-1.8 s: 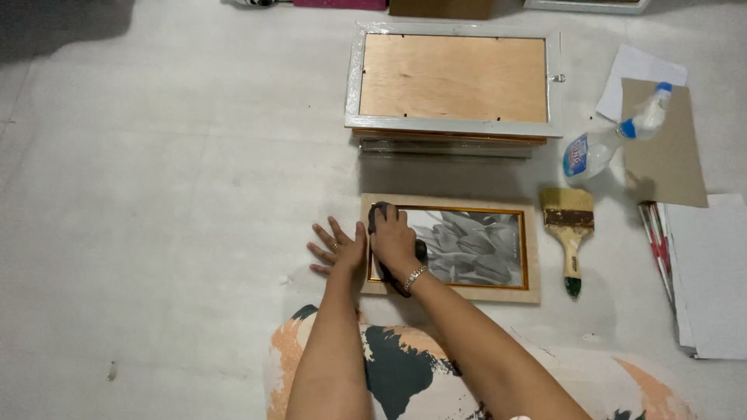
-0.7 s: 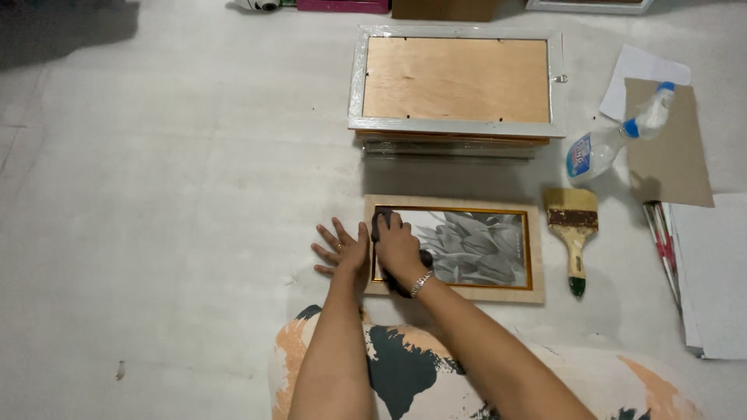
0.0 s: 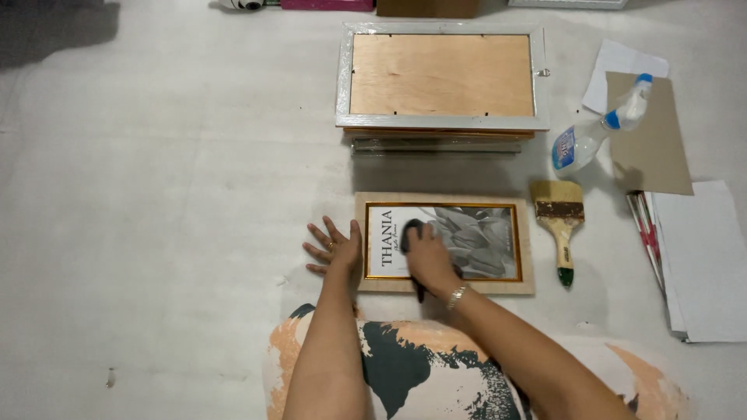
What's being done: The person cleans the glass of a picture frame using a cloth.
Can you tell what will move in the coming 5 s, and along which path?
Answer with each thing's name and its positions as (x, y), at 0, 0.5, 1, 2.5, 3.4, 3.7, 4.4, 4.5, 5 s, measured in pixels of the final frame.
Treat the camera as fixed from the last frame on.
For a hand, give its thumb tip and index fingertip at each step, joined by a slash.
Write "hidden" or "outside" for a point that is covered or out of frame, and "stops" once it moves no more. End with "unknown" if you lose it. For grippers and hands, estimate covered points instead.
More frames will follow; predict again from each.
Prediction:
dark cleaning cloth: (420, 252) (499, 261) (407, 251) (497, 270) (452, 234) (428, 240) (409, 223) (400, 230) (395, 228)
right hand: (413, 250)/(414, 235) (491, 271)/(479, 247) (400, 269)/(389, 243) (498, 285)/(476, 266) (446, 250)/(433, 225) (426, 251)/(409, 232) (397, 234)/(387, 210) (392, 239)/(378, 220) (386, 231)/(373, 215)

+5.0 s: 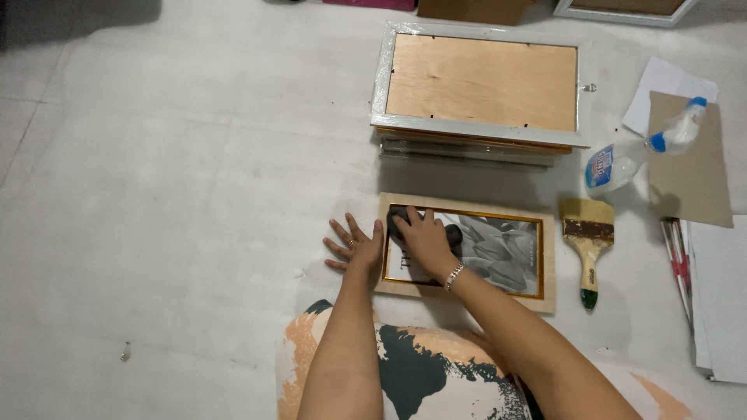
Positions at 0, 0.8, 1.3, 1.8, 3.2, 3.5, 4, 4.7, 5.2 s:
dark cleaning cloth: (418, 232) (416, 238) (512, 257) (528, 293) (416, 273) (452, 230) (489, 235) (510, 249) (539, 237)
left hand: (380, 222)/(345, 215) (380, 222)/(346, 215) (379, 223)/(344, 216) (379, 222)/(344, 217) (379, 222)/(344, 216) (380, 222)/(346, 216) (394, 231)/(346, 216) (390, 229)/(345, 215) (389, 228)/(345, 216)
right hand: (408, 234)/(397, 217) (400, 234)/(394, 214) (504, 247)/(508, 222) (525, 287)/(539, 280) (415, 288)/(394, 270) (447, 237)/(430, 215) (478, 240)/(465, 218) (510, 255)/(494, 231) (534, 241)/(517, 224)

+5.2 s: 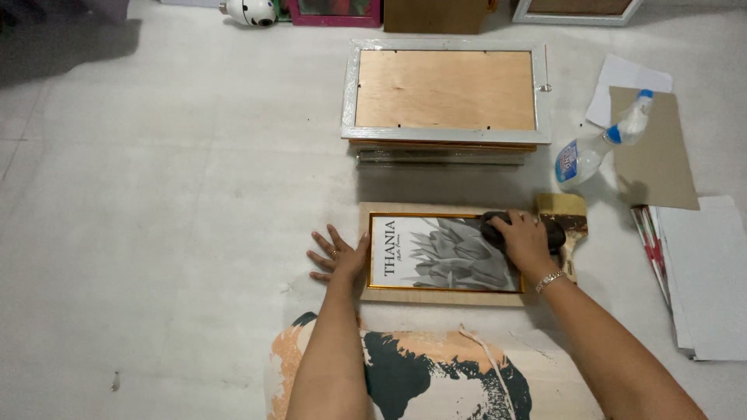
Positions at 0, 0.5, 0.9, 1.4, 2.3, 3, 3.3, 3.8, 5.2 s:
dark cleaning cloth: (514, 232) (521, 258) (521, 260) (523, 246) (391, 236) (524, 262) (435, 256) (430, 269) (531, 277)
right hand: (509, 237)/(492, 221) (515, 262)/(500, 247) (515, 261)/(506, 244) (518, 247)/(505, 235) (376, 244)/(377, 219) (512, 264)/(504, 240) (425, 263)/(418, 239) (430, 291)/(409, 262) (518, 296)/(507, 272)

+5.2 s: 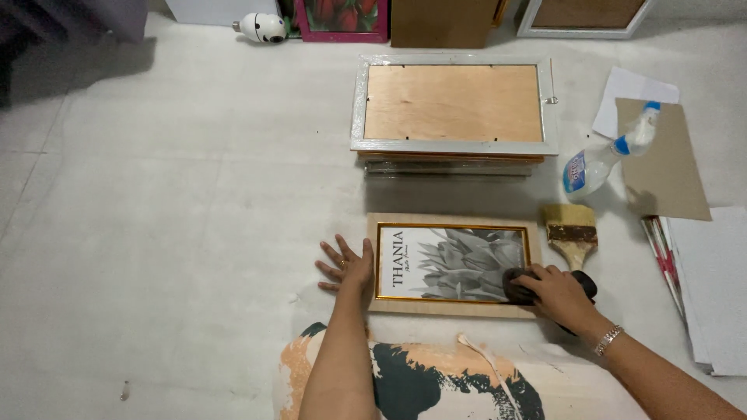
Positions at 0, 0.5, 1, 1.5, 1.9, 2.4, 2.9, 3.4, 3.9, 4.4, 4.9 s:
dark cleaning cloth: (539, 287) (408, 277) (505, 291) (465, 286) (411, 287) (555, 297) (428, 291) (472, 293) (516, 295) (402, 290) (501, 296)
right hand: (527, 306)/(515, 282) (399, 285)/(385, 268) (490, 310)/(480, 290) (460, 307)/(442, 290) (400, 304)/(386, 293) (548, 312)/(527, 295) (417, 312)/(408, 293) (466, 309)/(450, 292) (508, 313)/(492, 292) (393, 307)/(380, 293) (492, 311)/(479, 295)

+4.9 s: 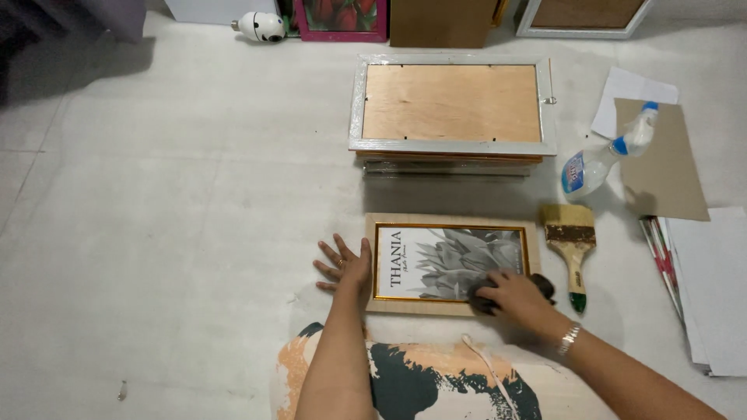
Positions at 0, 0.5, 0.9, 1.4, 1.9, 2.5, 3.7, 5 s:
dark cleaning cloth: (502, 294) (456, 283) (426, 277) (505, 282) (405, 272) (512, 274) (477, 261) (399, 252)
right hand: (493, 309)/(480, 293) (447, 305)/(435, 278) (418, 291)/(406, 275) (495, 297)/(480, 273) (394, 285)/(380, 270) (507, 286)/(494, 265) (464, 272)/(459, 248) (383, 257)/(381, 230)

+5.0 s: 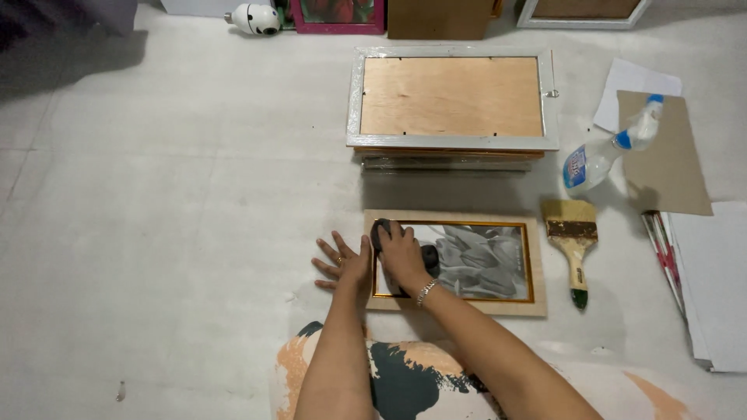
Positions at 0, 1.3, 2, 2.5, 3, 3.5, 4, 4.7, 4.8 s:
dark cleaning cloth: (399, 250) (515, 292) (518, 252) (498, 243) (462, 280) (429, 287) (438, 243) (413, 245) (408, 261)
right hand: (383, 255)/(381, 228) (509, 279)/(524, 269) (507, 258)/(503, 233) (491, 254)/(476, 230) (451, 301)/(434, 278) (425, 300)/(408, 279) (430, 254)/(412, 232) (404, 262)/(389, 241) (397, 280)/(381, 257)

